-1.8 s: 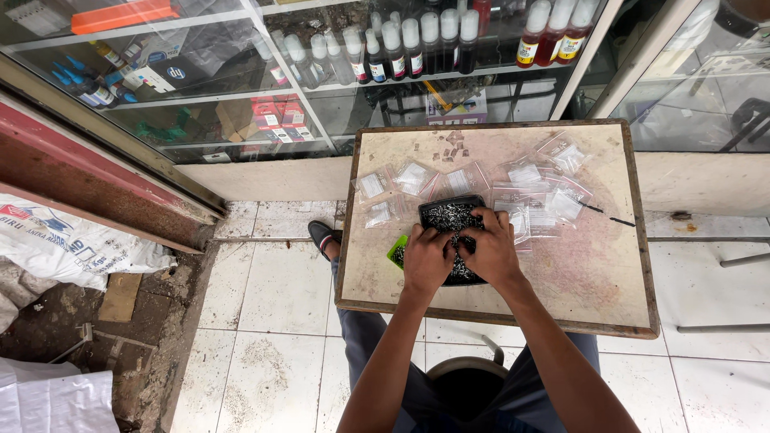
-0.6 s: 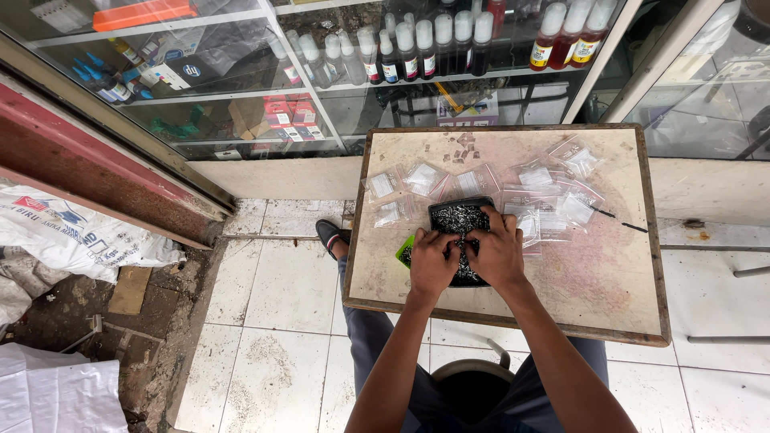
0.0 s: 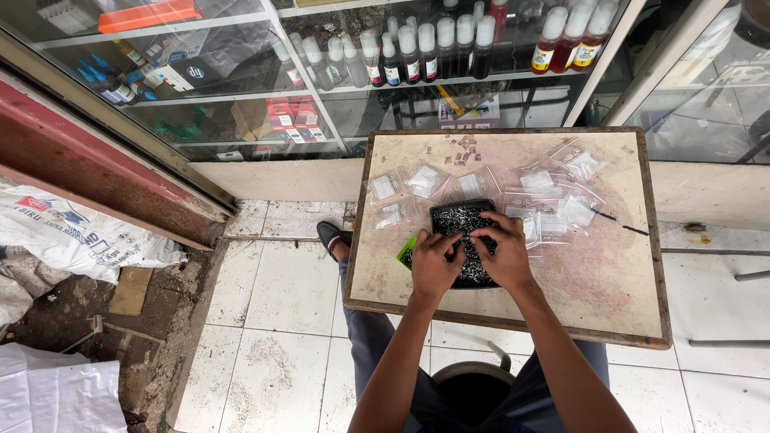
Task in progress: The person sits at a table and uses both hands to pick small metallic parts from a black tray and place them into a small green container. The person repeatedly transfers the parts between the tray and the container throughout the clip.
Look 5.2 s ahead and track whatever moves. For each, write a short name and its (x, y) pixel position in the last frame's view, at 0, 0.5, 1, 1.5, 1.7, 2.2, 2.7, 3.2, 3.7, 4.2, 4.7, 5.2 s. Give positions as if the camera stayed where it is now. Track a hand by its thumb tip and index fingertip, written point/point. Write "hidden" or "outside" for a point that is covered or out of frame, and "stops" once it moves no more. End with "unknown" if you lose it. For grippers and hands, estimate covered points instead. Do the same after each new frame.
small metal part: (461, 237) (430, 243) hidden hidden hidden hidden hidden hidden hidden hidden hidden hidden
left hand: (461, 245)/(464, 235) (437, 243)/(435, 240) (448, 239)/(450, 229) (450, 241)/(451, 239) (456, 252)/(459, 248) (471, 267)/(474, 261) (469, 268)/(473, 264) (468, 274)/(472, 272) (467, 273)/(466, 275) (467, 273)/(465, 276) (474, 274)/(474, 274) (474, 274)/(475, 272)
right hand: (474, 238)/(471, 235) (479, 229)/(473, 226) (475, 238)/(473, 231) (482, 240)/(475, 240) (489, 238)/(477, 235) stops

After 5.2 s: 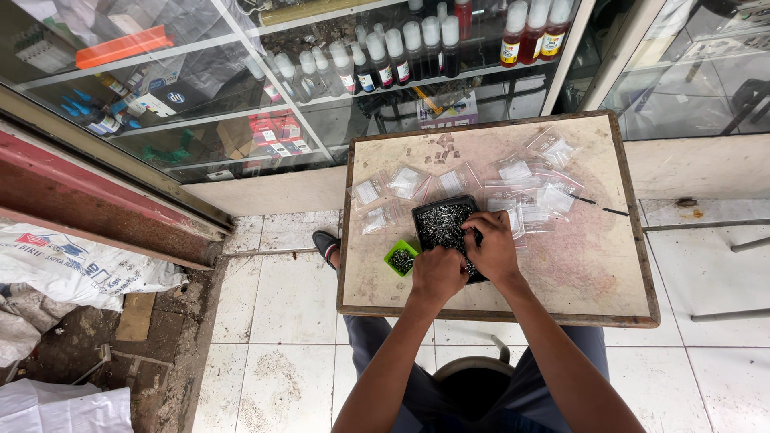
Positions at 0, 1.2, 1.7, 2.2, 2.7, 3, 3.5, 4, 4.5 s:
small metal part: hidden hidden hidden (450, 252) (396, 252) hidden hidden hidden hidden
left hand: (462, 270)/(462, 269) (454, 267)/(458, 264) (454, 266)/(455, 266) (451, 250)/(444, 256) (396, 253)/(393, 257) (450, 265)/(449, 257) (449, 268)/(450, 262) (452, 269)/(450, 256) (448, 267)/(454, 264)

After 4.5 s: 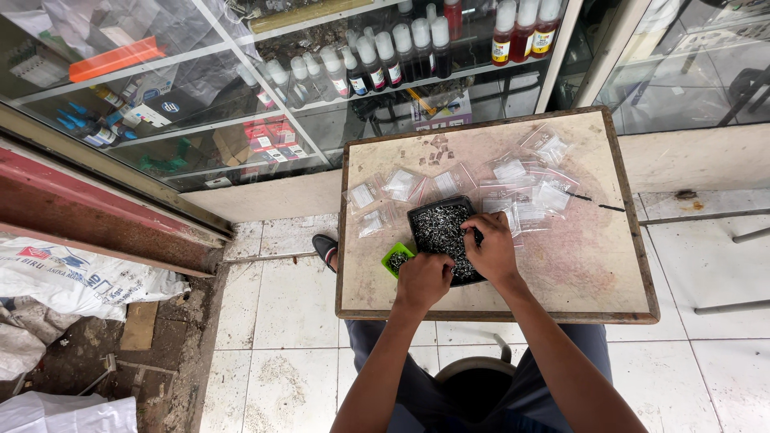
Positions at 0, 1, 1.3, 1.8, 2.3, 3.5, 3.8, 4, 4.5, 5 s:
small metal part: (451, 265) (391, 259) hidden hidden hidden hidden hidden hidden hidden hidden
left hand: (446, 269)/(451, 266) (388, 264)/(390, 259) (424, 261)/(426, 256) (430, 256)/(430, 251) (438, 269)/(446, 262) (441, 258)/(440, 254) (441, 265)/(444, 261) (441, 265)/(444, 264) (442, 265)/(447, 264) (436, 261)/(438, 256)

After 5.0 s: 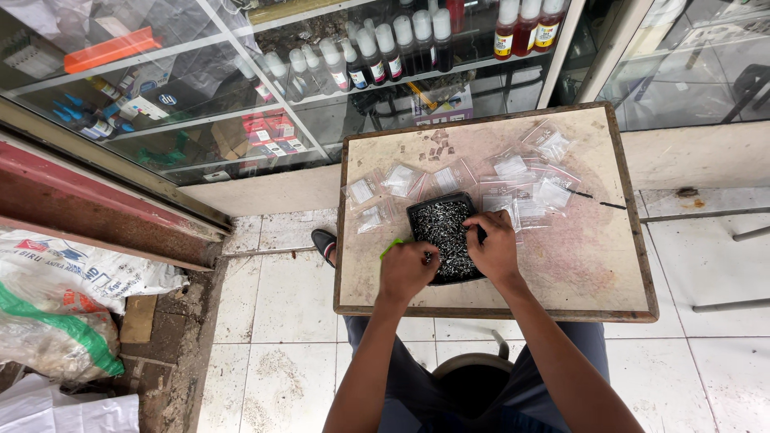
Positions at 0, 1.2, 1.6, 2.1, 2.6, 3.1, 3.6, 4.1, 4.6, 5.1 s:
small metal part: hidden hidden hidden hidden (443, 260) (409, 256) hidden hidden hidden hidden
left hand: (436, 258)/(437, 253) (438, 266)/(442, 262) (438, 269)/(441, 266) (450, 272)/(453, 271) (445, 265)/(446, 259) (410, 258)/(406, 255) (447, 274)/(447, 276) stops

